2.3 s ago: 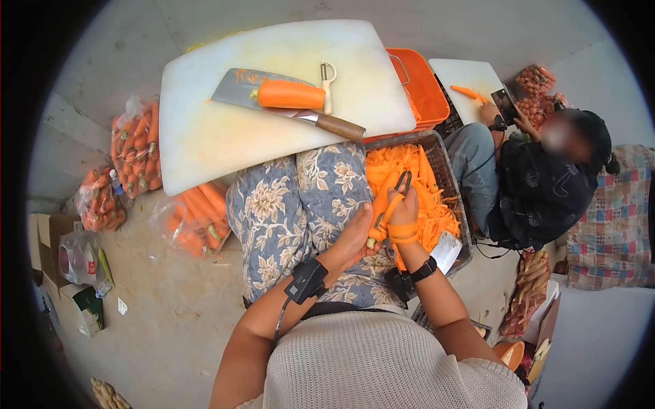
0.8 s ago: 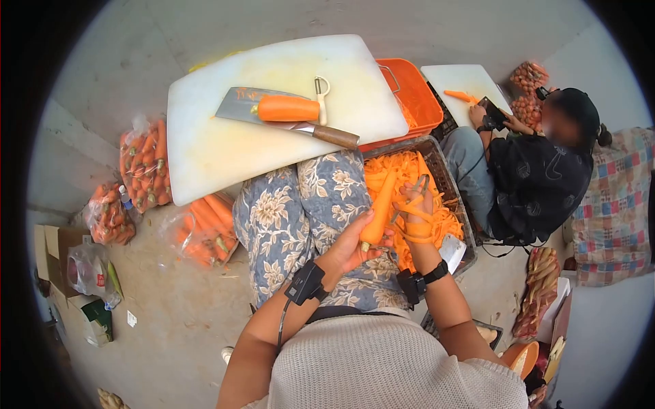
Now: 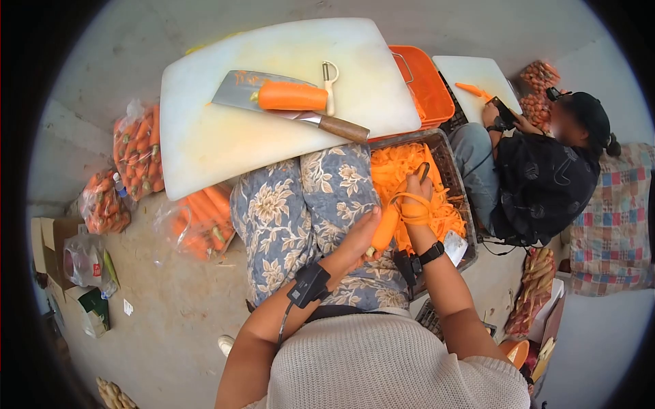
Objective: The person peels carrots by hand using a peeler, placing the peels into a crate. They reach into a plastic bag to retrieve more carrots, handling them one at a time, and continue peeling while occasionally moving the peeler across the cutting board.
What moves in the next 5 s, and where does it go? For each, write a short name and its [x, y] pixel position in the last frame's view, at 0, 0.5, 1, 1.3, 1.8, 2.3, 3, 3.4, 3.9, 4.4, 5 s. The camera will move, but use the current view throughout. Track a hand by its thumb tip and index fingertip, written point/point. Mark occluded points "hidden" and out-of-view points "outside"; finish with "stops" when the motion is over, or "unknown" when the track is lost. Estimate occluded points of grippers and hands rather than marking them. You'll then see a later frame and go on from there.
whole tapered carrot: [388, 221] [392, 218] [387, 213] [384, 211] [385, 210] [383, 205] [383, 207] [382, 206] [381, 209] stops
metal peeler: [412, 182] [435, 185] [400, 203] [399, 201] [401, 201] [405, 205] [402, 201] [400, 199] [399, 200] [399, 199] [419, 195]
left hand: [376, 207]/[388, 223] [373, 208]/[392, 229] [370, 210]/[389, 221] [374, 206]/[388, 216] [379, 207]/[384, 209] [375, 206]/[385, 210] [376, 207]/[388, 213] [375, 206]/[386, 213] [378, 208]/[387, 211] [380, 209]/[386, 210] [376, 211]/[387, 217]
right hand: [413, 174]/[413, 181] [442, 169]/[440, 173] [394, 199]/[402, 198] [395, 196]/[400, 195] [398, 196]/[401, 187] [404, 197]/[408, 191] [398, 196]/[401, 189] [396, 195]/[400, 191] [398, 196]/[402, 194] [396, 193]/[404, 195] [421, 184]/[419, 186]

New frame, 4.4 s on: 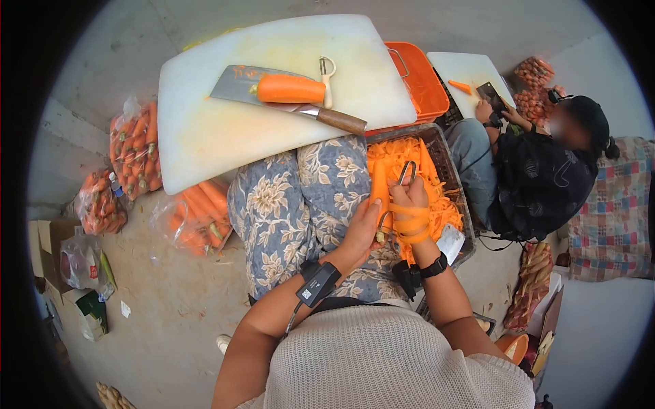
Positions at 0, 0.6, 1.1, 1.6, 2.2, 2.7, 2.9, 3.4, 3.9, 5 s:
whole tapered carrot: [380, 199] [384, 202] [382, 199] [390, 212] [385, 205] [387, 215] [386, 212] [390, 209] [386, 208] [391, 209]
metal peeler: [397, 189] [417, 186] [399, 188] [418, 178] [402, 193] [412, 176] [408, 174] [433, 180] [403, 194] [429, 175]
left hand: [378, 200]/[384, 201] [375, 201]/[386, 208] [374, 198]/[385, 206] [381, 208]/[389, 215] [372, 201]/[391, 219] [378, 203]/[386, 214] [377, 202]/[386, 214] [374, 203]/[388, 219] stops
right hand: [395, 183]/[402, 186] [419, 174]/[417, 177] [396, 181]/[400, 178] [425, 164]/[424, 168] [399, 187]/[405, 185] [410, 168]/[414, 176] [409, 165]/[412, 173] [439, 164]/[441, 169] [399, 189]/[407, 187] [438, 162]/[436, 168]

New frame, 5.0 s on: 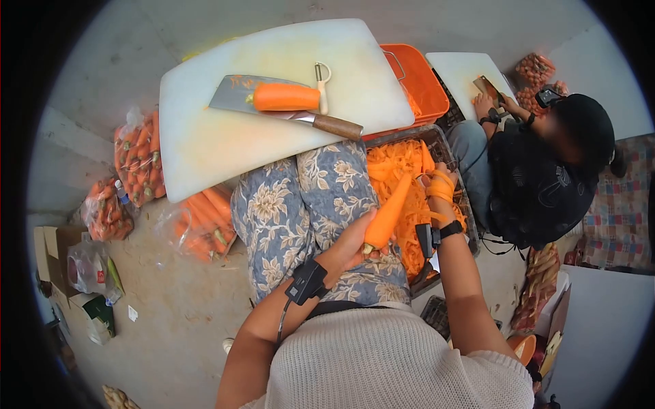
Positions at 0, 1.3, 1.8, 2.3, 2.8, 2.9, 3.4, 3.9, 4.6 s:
metal peeler: [429, 177] [404, 180] [434, 186] [403, 197] [415, 176] [416, 175] [435, 184] [396, 199] [410, 173]
right hand: [438, 164]/[436, 169] [403, 171]/[404, 177] [441, 166]/[443, 172] [400, 192]/[407, 192] [414, 168]/[419, 173] [415, 166]/[421, 172] [443, 165]/[445, 173] [391, 193]/[403, 188] [407, 165]/[414, 172]

